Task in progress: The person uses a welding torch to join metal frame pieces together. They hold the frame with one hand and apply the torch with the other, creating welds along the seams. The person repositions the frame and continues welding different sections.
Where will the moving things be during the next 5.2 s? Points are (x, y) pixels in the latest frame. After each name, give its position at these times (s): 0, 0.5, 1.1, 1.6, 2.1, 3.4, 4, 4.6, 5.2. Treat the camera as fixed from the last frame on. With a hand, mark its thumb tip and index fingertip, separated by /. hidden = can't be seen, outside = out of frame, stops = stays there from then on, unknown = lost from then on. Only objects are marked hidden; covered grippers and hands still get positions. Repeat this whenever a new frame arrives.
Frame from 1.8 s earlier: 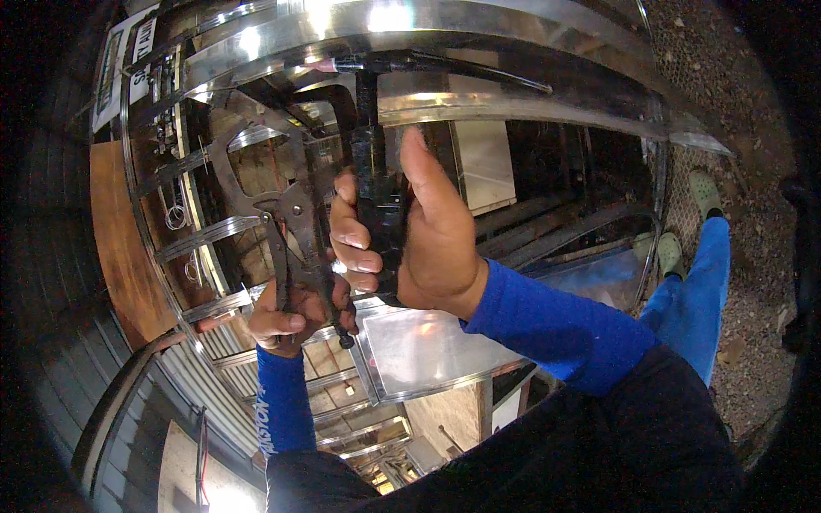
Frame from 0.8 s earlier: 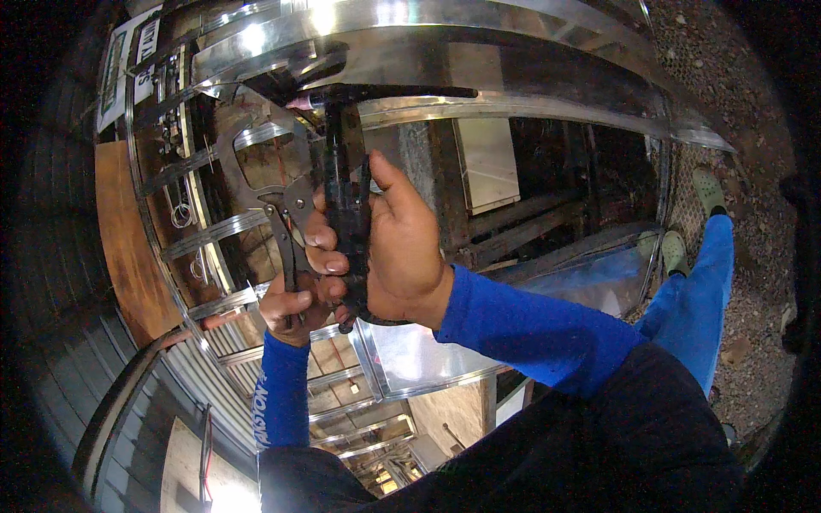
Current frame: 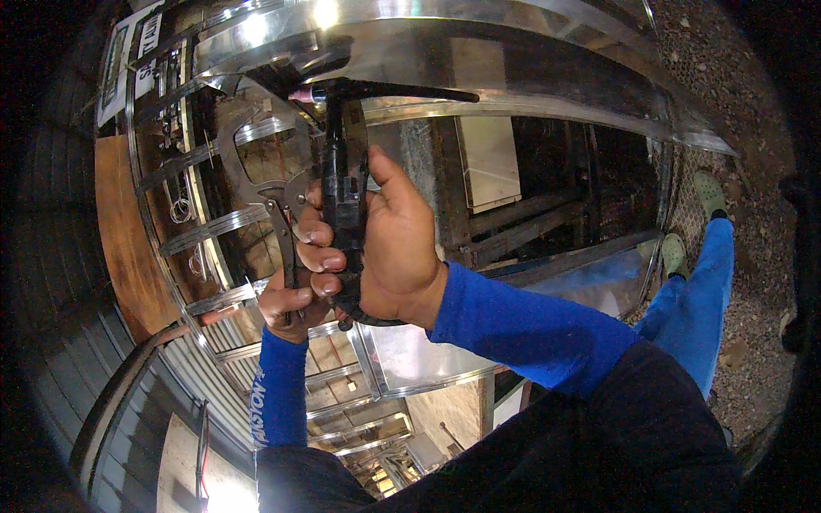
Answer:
black TIG welding torch with pink nozzle: (341, 173) (339, 171) (341, 174) (377, 160) (380, 158) (377, 157) (349, 174) stops
metal locking C-clamp pliers: (282, 192) (280, 191) (280, 196) (290, 204) (313, 204) (300, 188) (294, 197) stops
left hand: (294, 299)/(323, 259) (298, 299)/(319, 252) (297, 308)/(314, 258) (304, 313)/(340, 240) (320, 304)/(346, 243) (302, 280)/(329, 240) (306, 278)/(326, 243) (306, 278)/(325, 241) (305, 277)/(319, 242)
right hand: (381, 149)/(313, 195) (374, 149)/(311, 193) (386, 148)/(318, 196) (433, 135)/(356, 186) (433, 125)/(372, 185) (428, 128)/(351, 179) (382, 150)/(327, 196) (373, 154)/(321, 199) (379, 153)/(324, 192)

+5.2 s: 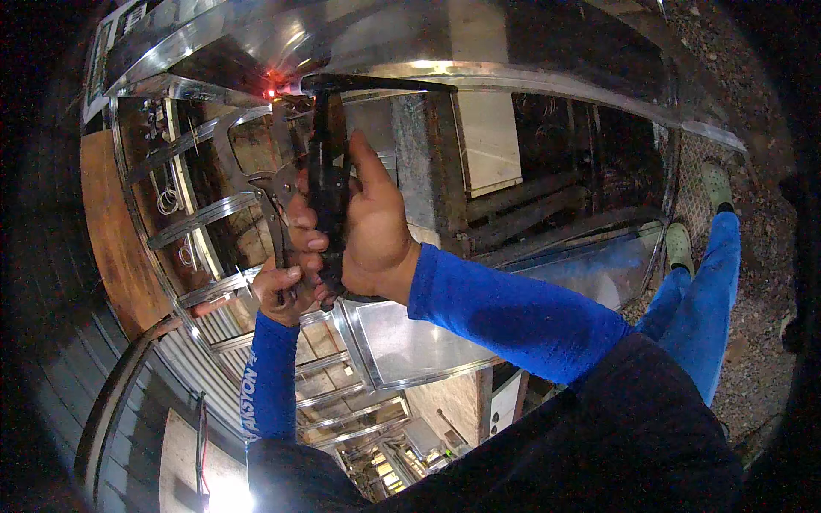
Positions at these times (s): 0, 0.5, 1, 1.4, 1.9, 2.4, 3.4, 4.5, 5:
black TIG welding torch with pink nozzle: (328, 162) (341, 161) (348, 149) (353, 151) (342, 165) (329, 165) (324, 195) (339, 166) (342, 157)
metal locking C-clamp pliers: (273, 185) (277, 185) (290, 178) (298, 174) (289, 174) (287, 174) (286, 193) (285, 181) (284, 178)
left hand: (288, 274)/(303, 233) (282, 281)/(318, 221) (289, 274)/(321, 219) (292, 258)/(321, 209) (296, 256)/(316, 207) (294, 261)/(298, 212) (299, 255)/(298, 200) (289, 275)/(320, 222) (289, 269)/(311, 220)
right hand: (365, 133)/(301, 181) (380, 130)/(319, 181) (396, 115)/(326, 167) (398, 116)/(335, 172) (375, 132)/(322, 178) (357, 129)/(309, 176) (341, 139)/(304, 178) (374, 137)/(323, 182) (378, 127)/(325, 176)

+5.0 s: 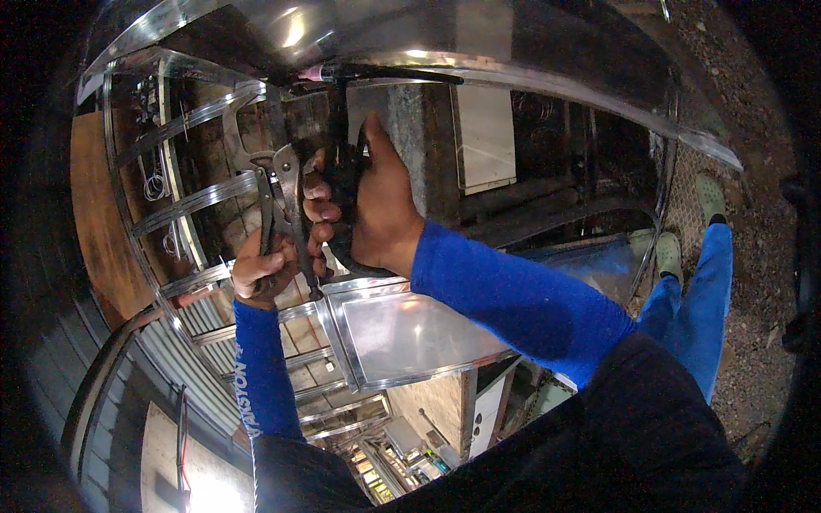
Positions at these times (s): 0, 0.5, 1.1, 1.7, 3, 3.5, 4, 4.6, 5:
black TIG welding torch with pink nozzle: (339, 144) (331, 147) (326, 150) (329, 150) (662, 15) outside hidden hidden hidden
metal locking C-clamp pliers: (275, 164) (277, 163) (276, 164) (276, 162) (310, 164) (514, 351) (607, 438) (596, 393) (651, 378)
left hand: (276, 260)/(301, 210) (290, 256)/(303, 198) (291, 251)/(306, 204) (292, 252)/(304, 192) (312, 245)/(350, 187) (556, 375)/(554, 343) (622, 423)/(624, 418) (618, 418)/(622, 411) (666, 396)/(668, 391)
right hand: (379, 114)/(319, 163) (363, 112)/(305, 164) (362, 116)/(297, 171) (362, 114)/(305, 162) (646, 48)/(645, 20) (659, 50)/(664, 17) unknown

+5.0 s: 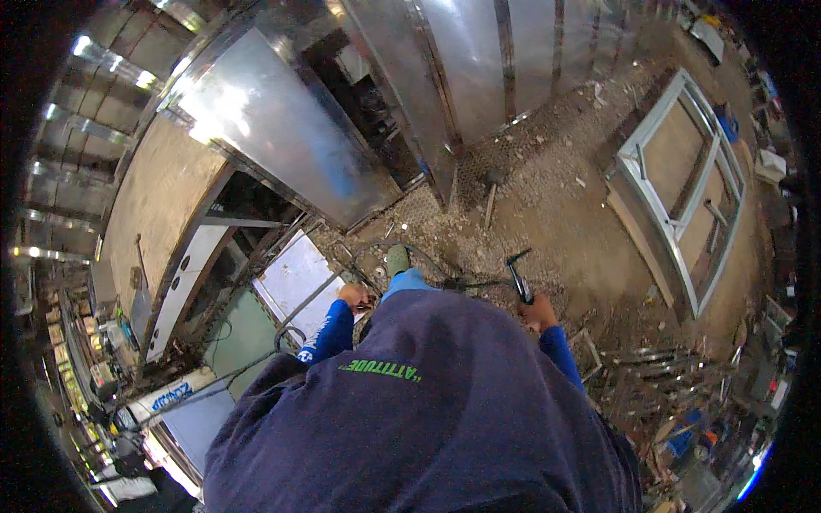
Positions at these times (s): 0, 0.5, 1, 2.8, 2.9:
black TIG welding torch with pink nozzle: (520, 281) (546, 299) (512, 271) (343, 251) (336, 254)
metal locking C-clamp pliers: (355, 274) (363, 321) (373, 341) (309, 292) (305, 289)
left hand: (365, 297)/(367, 295) (373, 345)/(374, 341) (377, 351)/(374, 348) (312, 305)/(321, 313) (309, 302)/(319, 307)
right hand: (513, 304)/(520, 306) (540, 327)/(548, 327) (516, 288)/(521, 290) (348, 265)/(348, 253) (336, 268)/(336, 260)

